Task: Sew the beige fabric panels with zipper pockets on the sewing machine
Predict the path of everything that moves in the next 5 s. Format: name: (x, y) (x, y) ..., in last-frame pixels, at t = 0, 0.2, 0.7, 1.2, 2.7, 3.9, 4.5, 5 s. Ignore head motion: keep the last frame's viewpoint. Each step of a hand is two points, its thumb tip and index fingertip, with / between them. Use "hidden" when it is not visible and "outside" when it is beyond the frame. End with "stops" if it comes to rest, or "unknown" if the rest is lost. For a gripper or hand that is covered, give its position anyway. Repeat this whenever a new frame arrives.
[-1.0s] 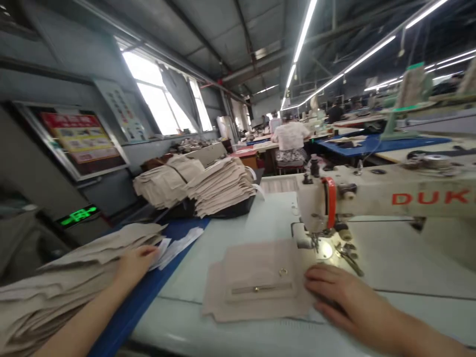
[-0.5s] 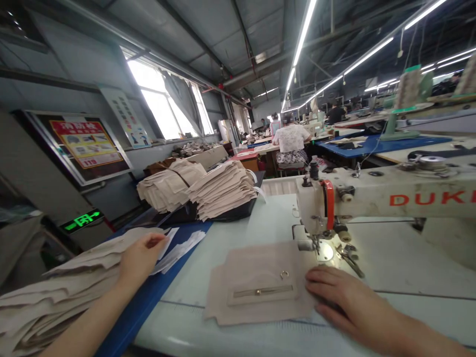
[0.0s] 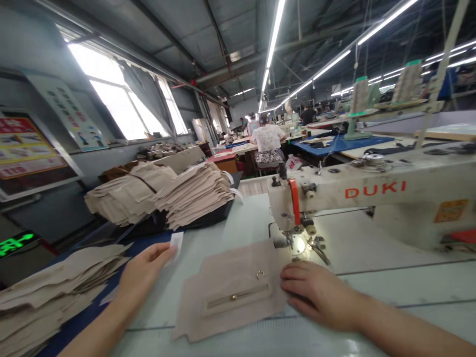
beige fabric panel with zipper pocket: (232, 290) (232, 290) (232, 290) (232, 290) (239, 276) (239, 269) (241, 257) (241, 258)
small white label: (176, 244) (207, 251) (283, 268) (288, 271) (290, 267) hidden hidden hidden
left hand: (172, 246)/(172, 252) (229, 258)/(230, 261) (270, 268)/(278, 277) (275, 268)/(283, 277) (273, 262)/(287, 268) (284, 266)/(292, 257) (285, 258)/(292, 250) (285, 257)/(291, 249)
right hand: (289, 300)/(279, 296) (286, 301)/(285, 298) (290, 296)/(294, 301) (294, 305)/(298, 306) (296, 305)/(299, 309) (294, 260)/(295, 262) (295, 255)/(294, 255) (296, 255)/(295, 258)

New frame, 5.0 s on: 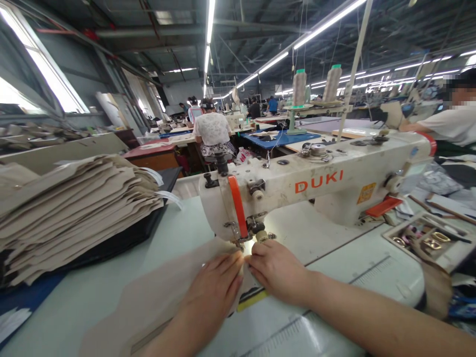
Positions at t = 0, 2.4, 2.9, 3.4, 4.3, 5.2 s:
beige fabric panel with zipper pocket: (171, 302) (65, 179) hidden hidden hidden hidden
left hand: (236, 275)/(244, 260) (25, 201)/(12, 193) unknown
right hand: (249, 268)/(249, 269) (250, 283)/(245, 293) (253, 291)/(243, 291) (251, 290)/(242, 289) (250, 282)/(245, 290) (240, 343)/(226, 336)

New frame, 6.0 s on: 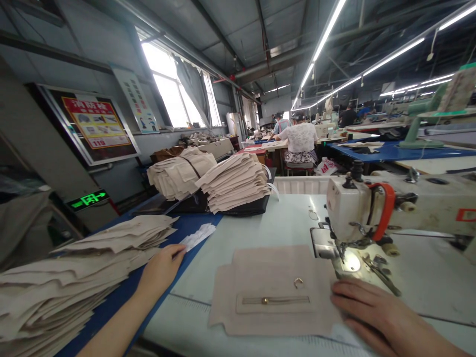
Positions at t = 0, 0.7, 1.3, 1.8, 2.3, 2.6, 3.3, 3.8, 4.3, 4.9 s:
beige fabric panel with zipper pocket: (274, 290) (274, 290) (274, 290) (274, 290) (274, 290) (274, 290) (276, 272) (276, 272) (286, 258) (286, 253)
small white label: hidden (180, 249) (290, 265) (325, 275) (331, 274) (335, 274) (332, 275) hidden hidden hidden
left hand: (184, 250)/(187, 252) (176, 248)/(178, 252) (280, 268)/(283, 270) (313, 269)/(323, 279) (320, 268)/(329, 278) (322, 266)/(331, 278) (319, 270)/(329, 279) (327, 284)/(331, 272) (338, 272)/(342, 263) (339, 267)/(343, 257)
right hand: (346, 320)/(328, 305) (346, 320)/(329, 305) (347, 316)/(330, 301) (350, 325)/(345, 324) (348, 325)/(346, 323) (348, 326)/(347, 325) (341, 295)/(337, 288) (338, 288)/(337, 281) (347, 271)/(346, 271) (348, 267)/(348, 268)

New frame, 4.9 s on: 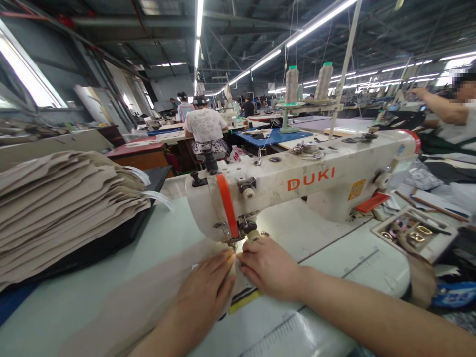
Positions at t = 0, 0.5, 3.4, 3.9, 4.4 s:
right hand: (239, 269)/(242, 268) (240, 270)/(243, 270) (248, 290)/(237, 294) (247, 288)/(238, 295) (245, 285)/(240, 295)

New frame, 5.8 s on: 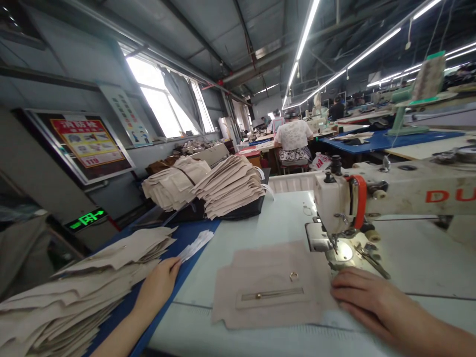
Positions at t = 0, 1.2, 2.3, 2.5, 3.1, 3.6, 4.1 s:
small white label: hidden (179, 259) (283, 263) (314, 264) (320, 267) (325, 265) (330, 268)
left hand: (177, 262)/(181, 263) (179, 261)/(180, 268) (271, 259)/(275, 261) (307, 260)/(310, 269) (304, 268)/(319, 274) (318, 266)/(322, 274) (325, 268)/(328, 272)

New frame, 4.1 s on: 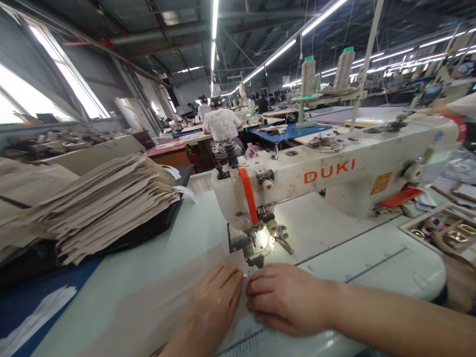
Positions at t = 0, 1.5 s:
beige fabric panel with zipper pocket: (175, 311) (195, 284)
left hand: (238, 282)/(245, 280) (247, 273)/(254, 254)
right hand: (256, 322)/(255, 317) (256, 262)/(258, 260)

